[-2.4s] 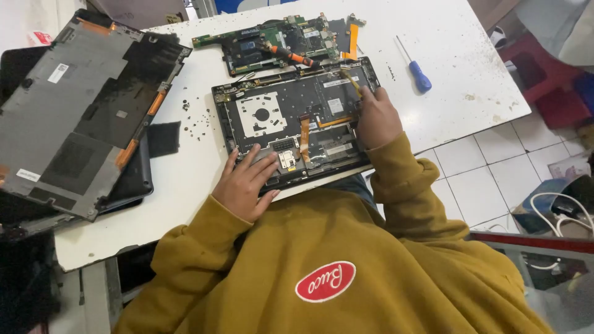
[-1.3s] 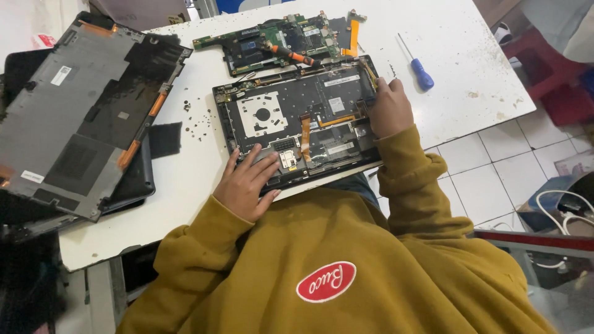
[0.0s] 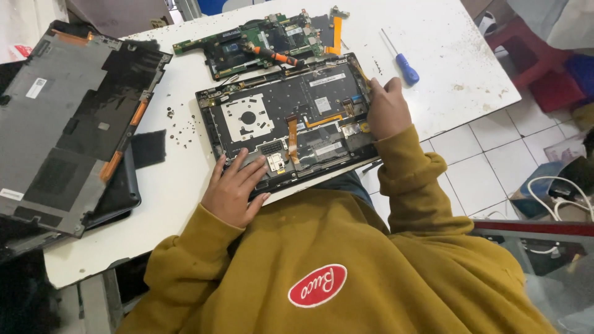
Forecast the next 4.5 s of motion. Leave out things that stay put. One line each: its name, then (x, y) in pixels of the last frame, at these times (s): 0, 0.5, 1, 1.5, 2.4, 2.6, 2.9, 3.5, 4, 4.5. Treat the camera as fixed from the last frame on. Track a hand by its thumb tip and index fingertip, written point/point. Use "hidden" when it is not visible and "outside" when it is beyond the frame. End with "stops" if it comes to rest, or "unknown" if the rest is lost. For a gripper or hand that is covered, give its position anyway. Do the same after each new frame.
small yellow-handled brush: (365, 79) (367, 89) (372, 99) (373, 104) (381, 123) (381, 120) (392, 136) (390, 137) (394, 146) (367, 146)
right hand: (375, 95)/(371, 84) (377, 112)/(377, 96) (381, 122)/(382, 107) (381, 126)/(382, 113) (395, 147)/(394, 134) (388, 139)/(388, 129) (403, 155)/(404, 144) (394, 160)/(398, 147) (401, 169)/(403, 158) (382, 174)/(373, 151)

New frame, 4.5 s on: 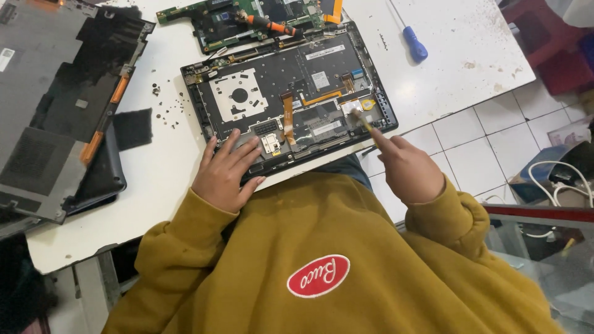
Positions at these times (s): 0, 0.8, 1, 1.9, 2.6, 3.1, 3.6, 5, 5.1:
small yellow-handled brush: (368, 127) (375, 113) (356, 115) (355, 134) (311, 144) (326, 134) (329, 133) (234, 134) (234, 129)
left hand: (264, 179)/(261, 150) (264, 178)/(260, 151) (264, 178)/(261, 150) (265, 178)/(261, 150) (266, 177)/(263, 149) (268, 177)/(264, 145) (268, 178)/(263, 143) (247, 168)/(237, 149) (247, 171)/(237, 149)
right hand: (382, 157)/(374, 133) (406, 129)/(391, 115) (383, 135)/(370, 120) (366, 163)/(363, 139) (329, 172)/(319, 146) (343, 161)/(335, 135) (350, 161)/(342, 135) (278, 158)/(260, 139) (279, 154)/(260, 134)

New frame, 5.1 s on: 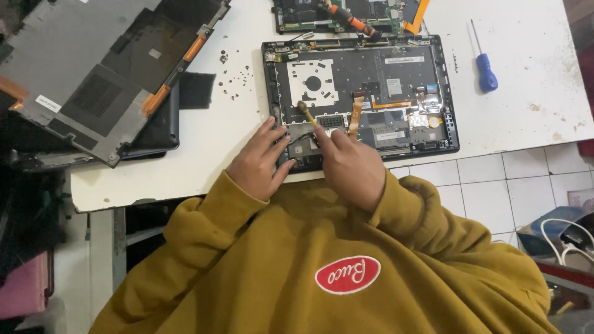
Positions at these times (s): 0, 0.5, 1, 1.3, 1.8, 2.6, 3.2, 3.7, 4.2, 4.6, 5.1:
small yellow-handled brush: (311, 120) (292, 115) (290, 77) (293, 96) (351, 131) (472, 92) (476, 72) (481, 84) stops
orange and black screwdriver: (350, 19) (350, 19) (350, 19) (350, 19) (350, 19) (350, 19) (350, 19) (346, 19) outside outside (352, 11)
left hand: (295, 162)/(290, 138) (295, 162)/(287, 133) (296, 162)/(285, 136) (296, 164)/(286, 137) (294, 162)/(284, 137) (294, 162)/(285, 138) (293, 163)/(286, 135) (315, 149)/(314, 121) (335, 133)/(330, 125) (341, 129)/(342, 124) (337, 136)/(340, 131)
right hand: (329, 153)/(316, 129) (313, 148)/(300, 127) (311, 103)/(295, 82) (316, 119)/(299, 101) (377, 151)/(360, 131) (472, 115)/(478, 97) (475, 80)/(490, 62) (354, 35)/(364, 25) outside outside outside

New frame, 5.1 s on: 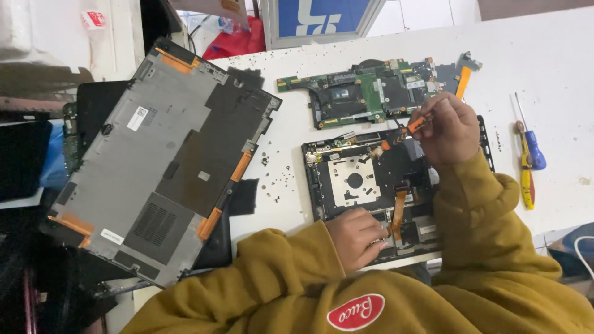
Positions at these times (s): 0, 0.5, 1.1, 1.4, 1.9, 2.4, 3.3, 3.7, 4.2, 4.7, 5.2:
orange and black screwdriver: (405, 131) (417, 148) (422, 157) (423, 169) (434, 161) (435, 161) (430, 164) stops
left hand: (386, 246)/(387, 236) (385, 249)/(380, 244) (381, 255)/(381, 253) (311, 201)/(319, 188) (279, 179)/(287, 183) (292, 173)/(291, 183) (359, 168)/(362, 169) stops
right hand: (443, 101)/(423, 113) (458, 119)/(431, 131) (474, 121)/(444, 133) (470, 131)/(445, 143) (481, 121)/(454, 132) (481, 121)/(456, 133) (475, 136)/(449, 140) stops

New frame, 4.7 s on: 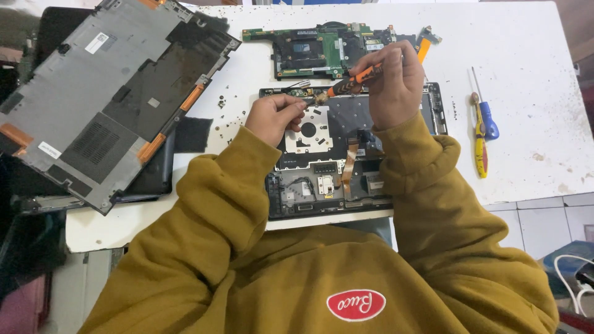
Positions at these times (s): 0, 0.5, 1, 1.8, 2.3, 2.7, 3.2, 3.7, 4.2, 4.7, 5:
orange and black screwdriver: (355, 80) (357, 79) (356, 80) (357, 79) (356, 81) (355, 81) (356, 80) (354, 81) (353, 82) (352, 80) (325, 82)
left hand: (303, 105)/(308, 108) (302, 105)/(307, 109) (303, 106)/(310, 109) (304, 107)/(309, 107) (304, 107)/(309, 108) (302, 106)/(307, 106) (302, 106)/(308, 107) (302, 106)/(308, 106) (302, 105)/(306, 106) (271, 85)/(278, 83) (259, 88)/(266, 87)
right hand: (395, 49)/(376, 61) (397, 48)/(377, 61) (398, 47)/(379, 60) (399, 47)/(379, 60) (396, 52)/(378, 63) (394, 54)/(377, 62) (397, 53)/(379, 62) (396, 54)/(377, 62) (395, 54)/(377, 62) (391, 52)/(374, 59) (351, 55)/(346, 59)

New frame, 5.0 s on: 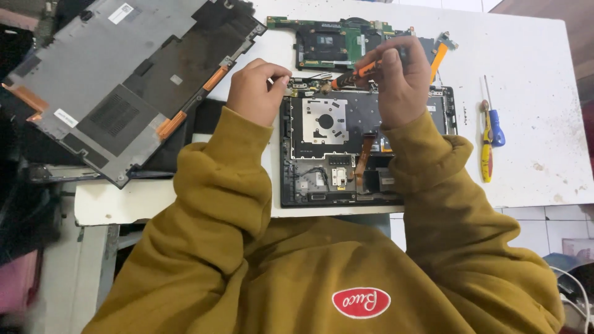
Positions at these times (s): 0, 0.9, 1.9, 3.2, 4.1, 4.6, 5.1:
orange and black screwdriver: (356, 74) (313, 80) (308, 73) (324, 72) (352, 58) (353, 57) (359, 49)
left hand: (285, 76)/(291, 75) (285, 84)/(291, 76) (283, 84)/(296, 82) (288, 98)/(292, 94) (301, 96)/(303, 98) (300, 91)/(301, 94) (298, 82)/(305, 85)
right hand: (388, 50)/(379, 53) (311, 63)/(316, 65) (292, 77)/(296, 52) (331, 55)/(337, 27) (374, 35)/(383, 8) (376, 34)/(387, 6) (384, 32)/(398, 6)

